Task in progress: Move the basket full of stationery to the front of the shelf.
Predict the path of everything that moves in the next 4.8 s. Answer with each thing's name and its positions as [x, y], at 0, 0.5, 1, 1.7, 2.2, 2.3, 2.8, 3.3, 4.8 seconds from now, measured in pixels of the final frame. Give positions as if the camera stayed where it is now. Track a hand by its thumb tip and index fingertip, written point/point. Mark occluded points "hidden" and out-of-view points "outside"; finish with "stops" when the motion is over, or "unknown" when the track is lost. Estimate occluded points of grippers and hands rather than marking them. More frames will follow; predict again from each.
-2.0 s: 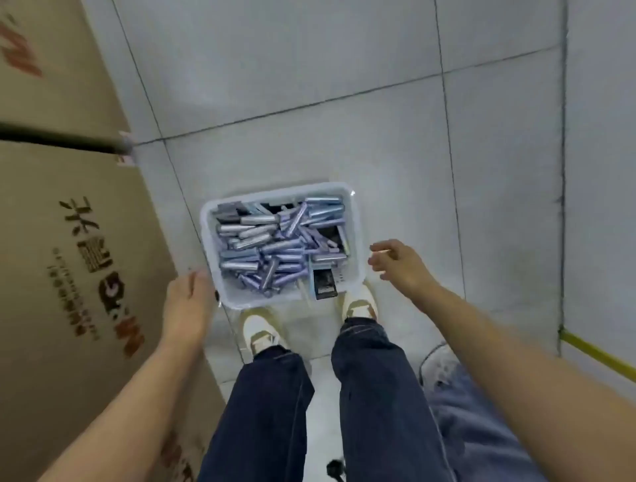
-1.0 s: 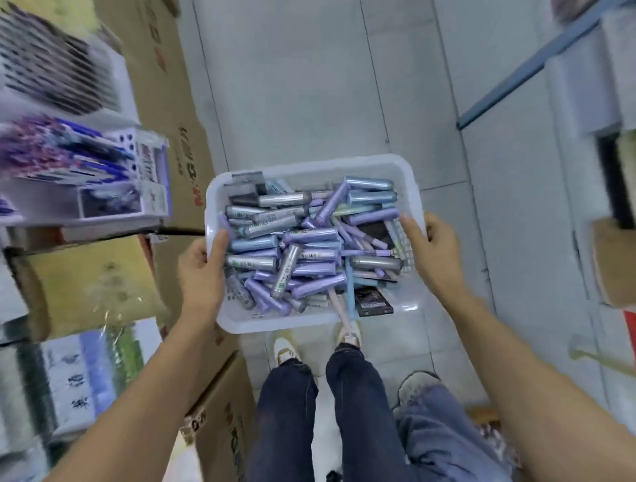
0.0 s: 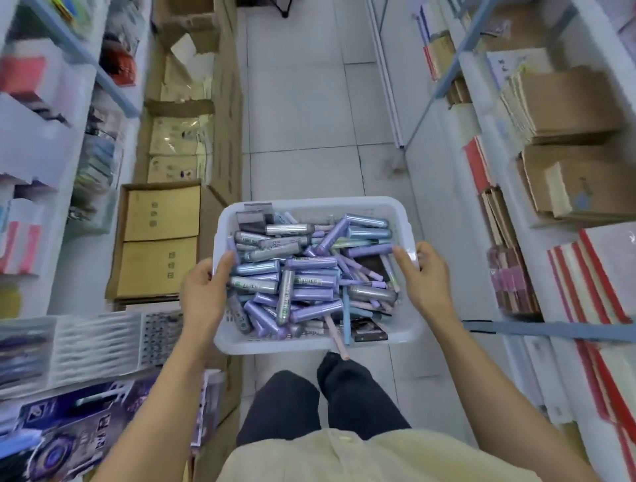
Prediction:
white plastic basket of stationery: [316, 275] [309, 61] outside outside outside outside outside outside outside
left hand: [231, 248]/[229, 281] [240, 41]/[235, 77] outside outside outside outside outside outside outside
right hand: [396, 246]/[407, 264] [375, 53]/[381, 69] outside outside outside outside outside outside outside

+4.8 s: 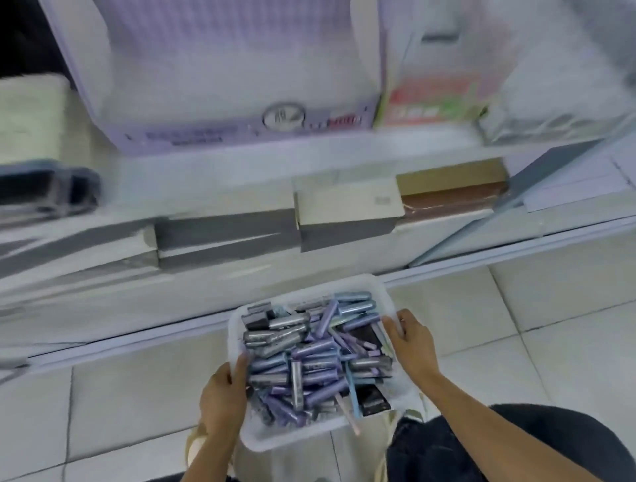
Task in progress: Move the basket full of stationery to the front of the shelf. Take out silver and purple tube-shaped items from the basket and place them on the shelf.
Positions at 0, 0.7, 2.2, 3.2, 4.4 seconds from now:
white plastic basket of stationery: [316, 362] [303, 346] [313, 383] [313, 383] hidden
purple tube: hidden hidden [279, 289] [616, 11] outside
purple tube: hidden hidden [262, 293] [433, 101] outside
light blue tube: hidden hidden [262, 307] [396, 119] outside
left hand: [240, 352]/[242, 381] [242, 348]/[238, 356] [279, 291]/[288, 300] [469, 100]/[444, 108] outside
right hand: [386, 317]/[396, 328] [352, 315]/[359, 317] [293, 292]/[291, 300] outside outside

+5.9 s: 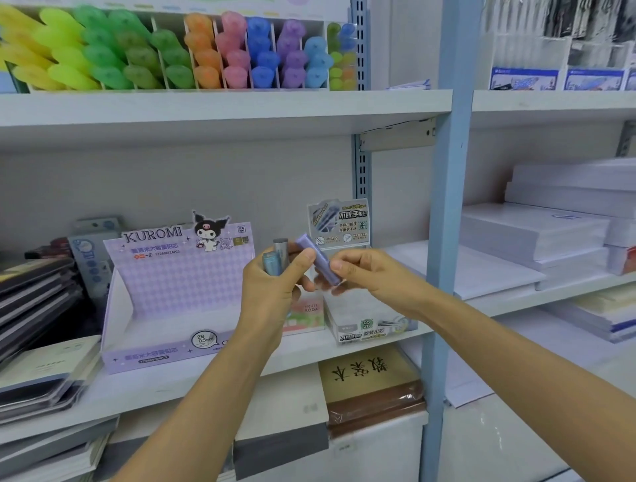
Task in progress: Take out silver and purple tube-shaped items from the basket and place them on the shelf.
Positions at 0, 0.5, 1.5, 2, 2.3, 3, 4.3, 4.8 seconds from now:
purple tube: [318, 259] [340, 237] [325, 269] stops
silver tube: [281, 251] [278, 261] [290, 267] [303, 265] [307, 262] [343, 249] hidden [338, 264]
light blue tube: [271, 264] [271, 272] [264, 280] [267, 278] [266, 273] [288, 282] [311, 278] [357, 252]
left hand: [313, 249]/[309, 248] [292, 260]/[302, 251] [297, 273]/[295, 270] [308, 273]/[301, 255] [305, 260]/[302, 254] [292, 264]/[307, 264] [330, 279]/[316, 264] [347, 334]/[355, 317]
right hand: [330, 264]/[317, 269] [359, 233]/[354, 225] [323, 263]/[320, 259] [318, 256]/[311, 245] [324, 268]/[314, 274] [340, 238]/[353, 231] [320, 261]/[318, 255] [366, 245]/[360, 232]

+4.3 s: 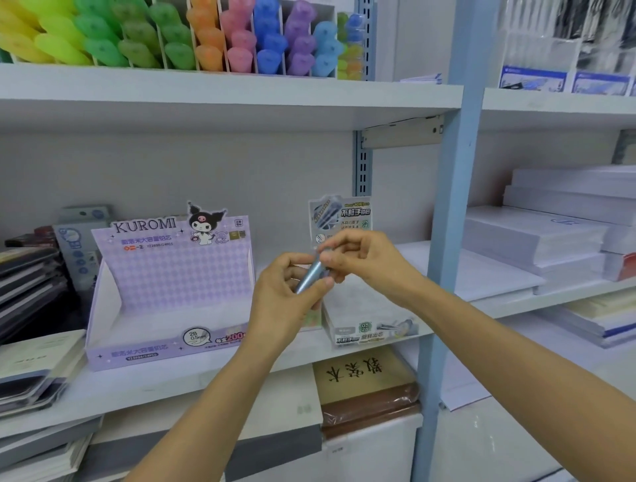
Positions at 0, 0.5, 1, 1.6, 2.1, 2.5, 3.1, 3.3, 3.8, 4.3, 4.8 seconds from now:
light blue tube: [311, 275] [357, 251] [351, 257] [349, 262] [347, 271] stops
left hand: [331, 277]/[316, 261] [345, 334]/[354, 317] [343, 335]/[352, 316] [344, 332]/[354, 315] [286, 468]/[292, 462] outside outside outside outside outside outside
right hand: [321, 258]/[318, 252] [366, 243]/[360, 230] [356, 249]/[349, 237] [351, 252]/[349, 247] [292, 412]/[288, 429] outside outside outside outside outside outside

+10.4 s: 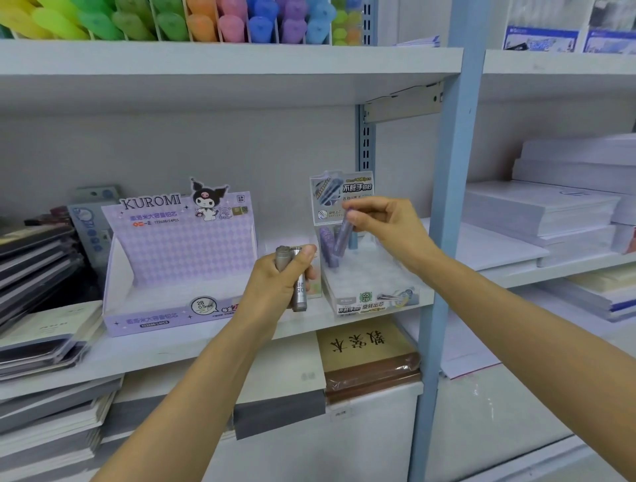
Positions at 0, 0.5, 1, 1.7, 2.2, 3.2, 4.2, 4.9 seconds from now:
purple tube: [344, 235] [337, 255] stops
silver tube: [299, 281] [297, 289] [312, 282] [331, 266] [360, 229] [343, 239] stops
silver tube: [284, 259] [284, 268] [290, 274] [289, 262] [305, 273] [300, 260] [357, 225] [346, 246]
left hand: [314, 243]/[317, 254] [316, 254]/[321, 266] [324, 271]/[316, 253] [322, 253]/[326, 263] [306, 250]/[320, 261] [306, 265]/[305, 251] [353, 312]/[357, 280] [345, 311]/[357, 279]
right hand: [349, 217]/[343, 203] [335, 243]/[327, 231] [331, 233]/[326, 226] [342, 267]/[335, 256] [361, 220]/[353, 201] [342, 232]/[335, 222] [365, 212]/[362, 200] [344, 238]/[343, 232]

